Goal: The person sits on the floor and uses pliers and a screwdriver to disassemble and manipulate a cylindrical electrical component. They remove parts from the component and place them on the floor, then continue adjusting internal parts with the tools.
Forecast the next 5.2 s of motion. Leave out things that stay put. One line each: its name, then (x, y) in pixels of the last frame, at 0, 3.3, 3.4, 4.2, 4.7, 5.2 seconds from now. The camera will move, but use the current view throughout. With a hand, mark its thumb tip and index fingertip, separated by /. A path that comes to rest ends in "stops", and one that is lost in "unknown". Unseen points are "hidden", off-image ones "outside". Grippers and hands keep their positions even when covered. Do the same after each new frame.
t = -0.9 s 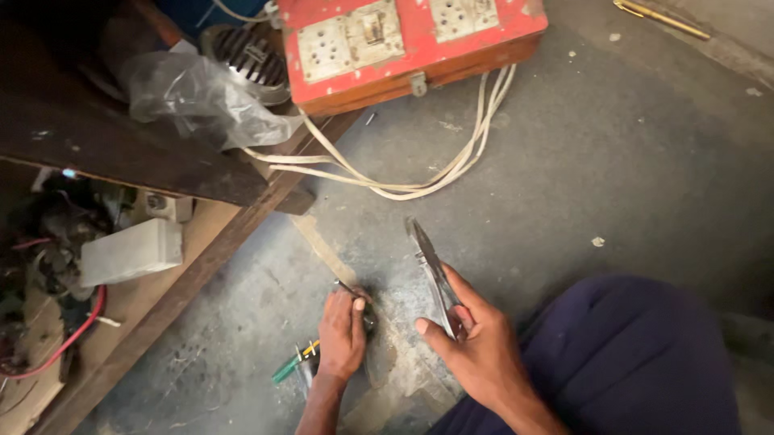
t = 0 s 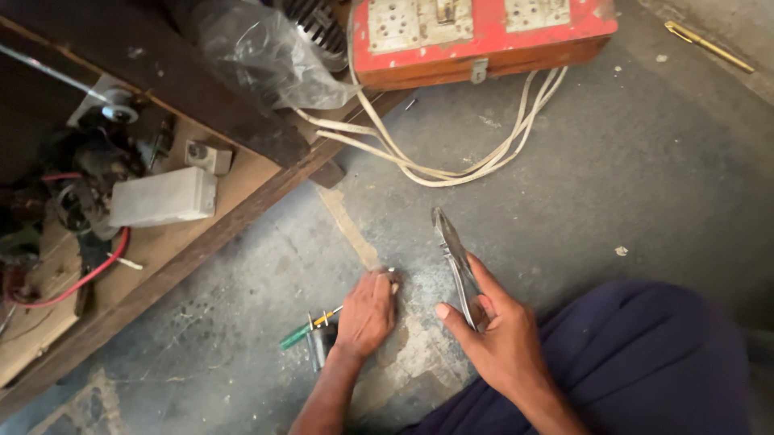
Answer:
pliers with one red handle: (461, 271) hidden (445, 271) stops
cylindrical metal motor housing: hidden hidden (353, 312) (349, 308) (364, 306) (382, 324)
thin bare-metal screwdriver: (392, 273) hidden hidden (409, 317) (433, 305) (438, 310)
left hand: (392, 294)/(393, 282) (349, 310)/(332, 292) (367, 305)/(348, 288) (372, 304)/(329, 275) (380, 314)/(349, 278) (400, 326)/(375, 292)

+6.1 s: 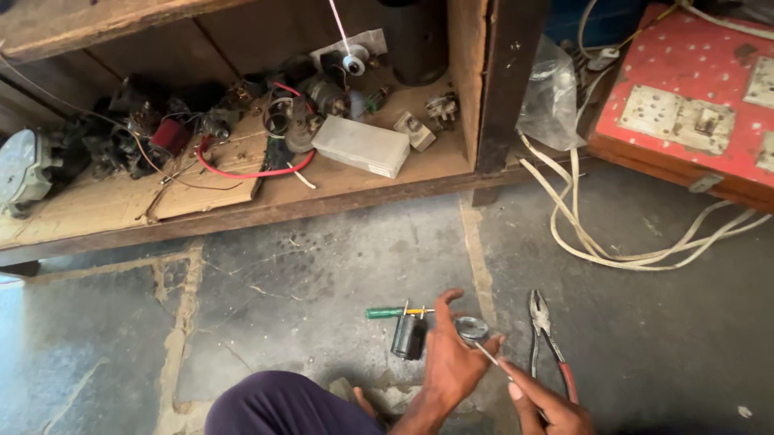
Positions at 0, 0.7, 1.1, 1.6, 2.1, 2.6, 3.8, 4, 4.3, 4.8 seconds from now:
cylindrical metal motor housing: (470, 331) (478, 338) (482, 355) (467, 339) (471, 333) (456, 327) (437, 364) (434, 369) (442, 368) (443, 368)
thin bare-metal screwdriver: (496, 361) (503, 366) (503, 376) (488, 365) (504, 370) hidden hidden hidden hidden hidden
left hand: (499, 340)/(457, 291) (499, 363)/(481, 327) (501, 369)/(480, 338) (486, 342)/(463, 325) (503, 352)/(469, 308) (499, 345)/(465, 312) (466, 403)/(453, 339) (460, 409)/(454, 341) (469, 400)/(459, 346) (466, 391)/(459, 339)
right hand: (514, 387)/(509, 362) (517, 392)/(510, 367) (521, 396)/(509, 371) (502, 393)/(496, 369) (519, 392)/(518, 372) (543, 368)/(544, 356) (520, 352)/(508, 309) (527, 352)/(514, 306) (531, 354)/(516, 306) (542, 346)/(519, 307)

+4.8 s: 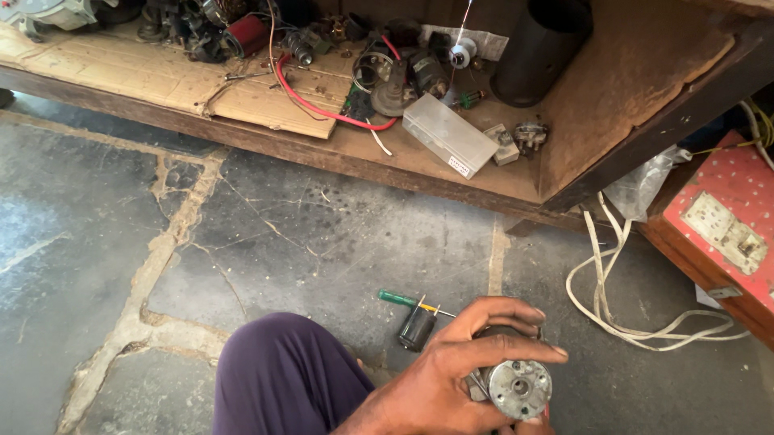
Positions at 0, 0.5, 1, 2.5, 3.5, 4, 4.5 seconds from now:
cylindrical metal motor housing: (516, 387) (516, 380) (515, 380) (491, 338) (502, 350) (470, 324) (456, 311)
left hand: (532, 415)/(550, 365) (524, 411)/(554, 347) (521, 416)/(552, 337) (518, 362)/(491, 310) (528, 380)/(503, 322) (481, 325)/(477, 298) (482, 333)/(463, 291)
right hand: (533, 390)/(515, 347) (526, 387)/(513, 357) (493, 406)/(492, 382) (492, 415)/(493, 396) (503, 407)/(521, 381) (506, 413)/(535, 394) (509, 431)/(504, 414)

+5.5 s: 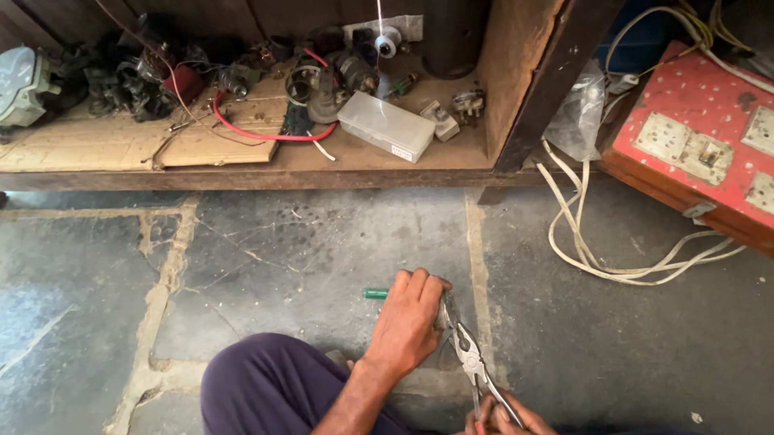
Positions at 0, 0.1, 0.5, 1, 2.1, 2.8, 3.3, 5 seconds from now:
pliers with one red handle: (480, 382) (480, 382) (479, 395) (477, 394) (532, 344) (532, 344) (532, 344) hidden
cylindrical metal motor housing: (441, 312) (443, 313) (450, 331) (456, 333) (450, 306) (484, 317) (499, 327) hidden
thin bare-metal screwdriver: (475, 396) (475, 396) hidden hidden (463, 371) (530, 307) (582, 279) hidden
left hand: (428, 326)/(447, 287) (431, 329)/(449, 290) (434, 343)/(451, 306) (448, 342)/(458, 306) (462, 322)/(445, 281) (486, 336)/(485, 294) (501, 355)/(504, 298) (486, 320)/(499, 309)
right hand: (498, 411)/(479, 413) (499, 416)/(481, 415) (488, 421)/(475, 413) (470, 432)/(457, 417) (466, 388)/(485, 369) (544, 344)/(544, 337) (552, 345)/(554, 338) (499, 323)/(519, 283)

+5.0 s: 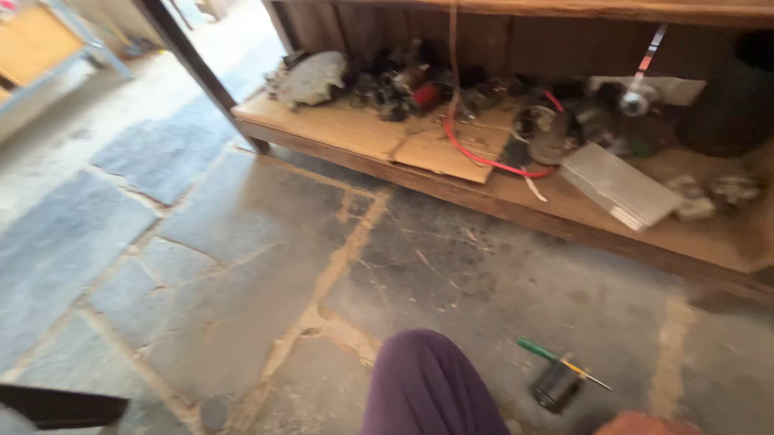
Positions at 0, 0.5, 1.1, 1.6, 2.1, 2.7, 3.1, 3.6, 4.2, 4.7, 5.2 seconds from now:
thin bare-metal screwdriver: hidden (700, 430) outside hidden hidden (698, 432) outside outside outside outside outside
left hand: (632, 420)/(653, 414) outside/(688, 434) outside outside outside outside outside outside outside outside outside
right hand: (642, 431)/(684, 393) outside outside outside outside outside outside outside outside outside outside

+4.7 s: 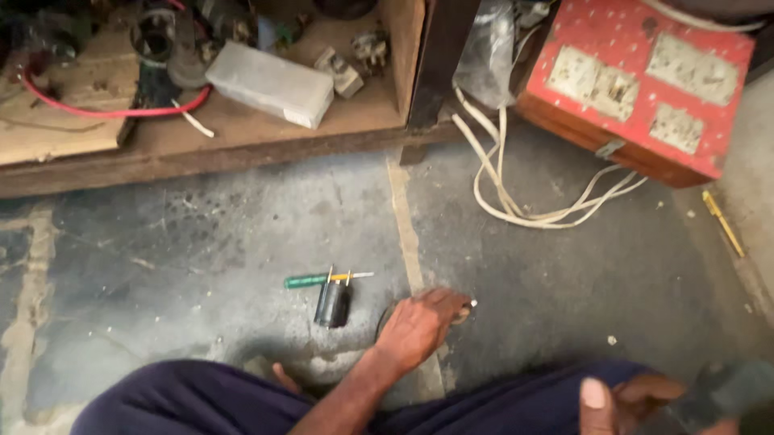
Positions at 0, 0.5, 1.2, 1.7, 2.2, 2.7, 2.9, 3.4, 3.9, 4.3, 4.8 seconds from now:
pliers with one red handle: (714, 396) (609, 367) (504, 338) (482, 309) stops
cylindrical metal motor housing: (460, 314) (462, 310) (458, 319) (457, 314) (452, 316) (454, 313) (448, 295) (421, 282) (427, 295) stops
thin bare-metal screwdriver: (472, 303) (474, 301) (471, 301) (468, 301) (483, 309) (511, 299) (521, 294) (514, 295) (511, 295) (507, 300) (494, 301)
left hand: (452, 318)/(466, 305) (453, 316)/(466, 303) (458, 317)/(466, 304) (453, 312)/(461, 299) (453, 342)/(450, 290) (457, 333)/(458, 287) (456, 312)/(445, 276) (399, 265)/(430, 276) (424, 278)/(432, 292) (431, 284)/(421, 276) (433, 287)/(415, 279)
right hand: (532, 372)/(577, 323) (539, 367)/(579, 305) (503, 360)/(526, 309) (473, 320)/(505, 277) (483, 312)/(479, 305) (569, 298)/(544, 299) (586, 297)/(556, 296) (573, 295)/(547, 297) (573, 294)/(546, 297) (568, 293)/(541, 297) (546, 300)/(522, 301)

